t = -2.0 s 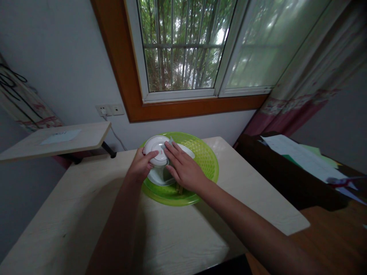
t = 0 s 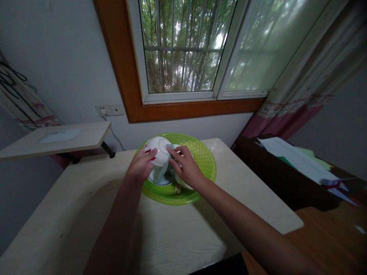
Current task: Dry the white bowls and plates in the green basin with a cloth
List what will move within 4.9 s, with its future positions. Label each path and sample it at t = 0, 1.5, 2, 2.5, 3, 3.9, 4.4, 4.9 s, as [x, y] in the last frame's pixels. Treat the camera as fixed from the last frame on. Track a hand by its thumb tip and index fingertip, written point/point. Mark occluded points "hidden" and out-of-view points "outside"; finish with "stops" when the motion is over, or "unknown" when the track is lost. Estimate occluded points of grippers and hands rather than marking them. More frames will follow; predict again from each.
left hand: [160, 149]/[159, 140] [148, 144]/[151, 138] [153, 146]/[154, 140] [149, 146]/[152, 139] [149, 146]/[152, 141] unknown
right hand: [171, 161]/[166, 148] [176, 160]/[165, 150] [175, 162]/[163, 151] [175, 162]/[165, 150] [174, 162]/[165, 152] [175, 167]/[160, 157] [170, 169]/[158, 158] [168, 167]/[159, 157]

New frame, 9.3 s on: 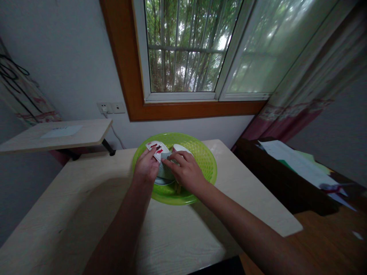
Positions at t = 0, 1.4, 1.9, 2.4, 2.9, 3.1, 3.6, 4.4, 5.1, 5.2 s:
white bowl with red markings: [156, 150] [159, 150] [158, 150] [156, 150] [162, 149] [163, 149] [165, 148] [165, 147] [163, 153] [163, 152]
grey-green cloth: [165, 167] [166, 166] [166, 166] [165, 166] [165, 164] [166, 165] [169, 165] [175, 161] stops
left hand: [157, 147]/[157, 144] [162, 149]/[162, 145] [160, 148]/[160, 145] [156, 147]/[157, 143] [161, 149]/[163, 144] [163, 150]/[164, 145] [166, 150]/[169, 144] [159, 146]/[162, 138] [170, 161]/[163, 144] [170, 162]/[163, 146]
right hand: [170, 168]/[162, 160] [170, 167]/[161, 159] [171, 167]/[161, 160] [171, 167]/[161, 158] [170, 165]/[162, 153] [169, 163]/[163, 150] [177, 146]/[172, 138] [181, 144]/[177, 138] [174, 158]/[170, 142] [173, 159]/[169, 142]

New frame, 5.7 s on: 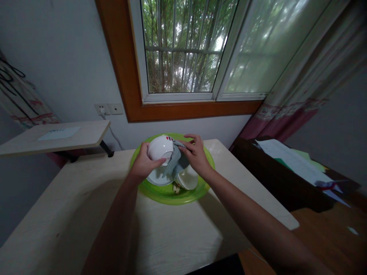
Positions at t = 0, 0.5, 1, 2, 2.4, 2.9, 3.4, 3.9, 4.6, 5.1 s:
grey-green cloth: [177, 157] [182, 153] [171, 149] [167, 146] [171, 146] [166, 146] [173, 145] [178, 154] [173, 144] [165, 145]
left hand: [166, 159]/[154, 147] [165, 161]/[154, 147] [167, 161]/[158, 149] [164, 160]/[157, 150] [166, 158]/[153, 147] [167, 160]/[157, 149] [167, 158]/[154, 147] [166, 152]/[152, 144] [167, 161]/[156, 147] [166, 160]/[154, 150]
right hand: [180, 147]/[177, 141] [189, 140]/[185, 142] [173, 149]/[167, 141] [161, 166]/[157, 148] [175, 150]/[169, 138] [169, 155]/[164, 141] [177, 147]/[171, 137] [177, 148]/[176, 139] [171, 157]/[168, 138] [166, 160]/[160, 143]

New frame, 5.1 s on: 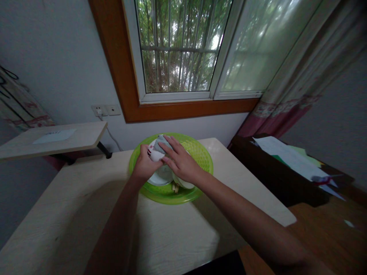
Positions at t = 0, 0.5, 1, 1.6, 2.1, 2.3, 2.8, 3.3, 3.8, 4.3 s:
white bowl with red markings: [157, 151] [156, 147] [155, 152] [152, 146] [153, 148] [153, 148] [155, 146] [154, 152] [154, 146] [158, 146]
grey-green cloth: [162, 145] [170, 145] [162, 143] [167, 145] [162, 145] [163, 144] [170, 145] [160, 147] [170, 146] [175, 147]
left hand: [164, 160]/[152, 150] [160, 155]/[146, 148] [162, 159]/[151, 151] [156, 150]/[142, 146] [161, 157]/[147, 149] [162, 157]/[148, 149] [158, 152]/[145, 147] [161, 161]/[151, 152] [156, 153]/[143, 146] [160, 152]/[147, 145]
right hand: [164, 160]/[158, 144] [172, 148]/[168, 137] [161, 158]/[156, 143] [169, 151]/[167, 137] [162, 159]/[160, 141] [165, 156]/[163, 139] [170, 149]/[169, 137] [162, 161]/[156, 147] [169, 150]/[168, 138] [166, 153]/[171, 137]

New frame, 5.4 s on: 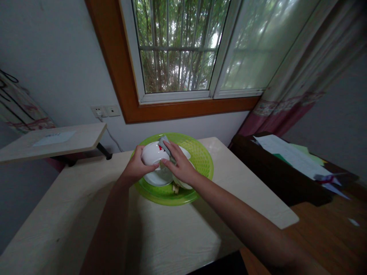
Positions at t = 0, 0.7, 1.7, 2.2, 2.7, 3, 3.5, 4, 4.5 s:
grey-green cloth: [165, 146] [166, 151] [166, 159] [165, 164] [165, 165] stops
right hand: [163, 161]/[163, 141] [167, 156]/[164, 144] [163, 159]/[166, 147] [166, 157]/[162, 148] [168, 156]/[163, 148] stops

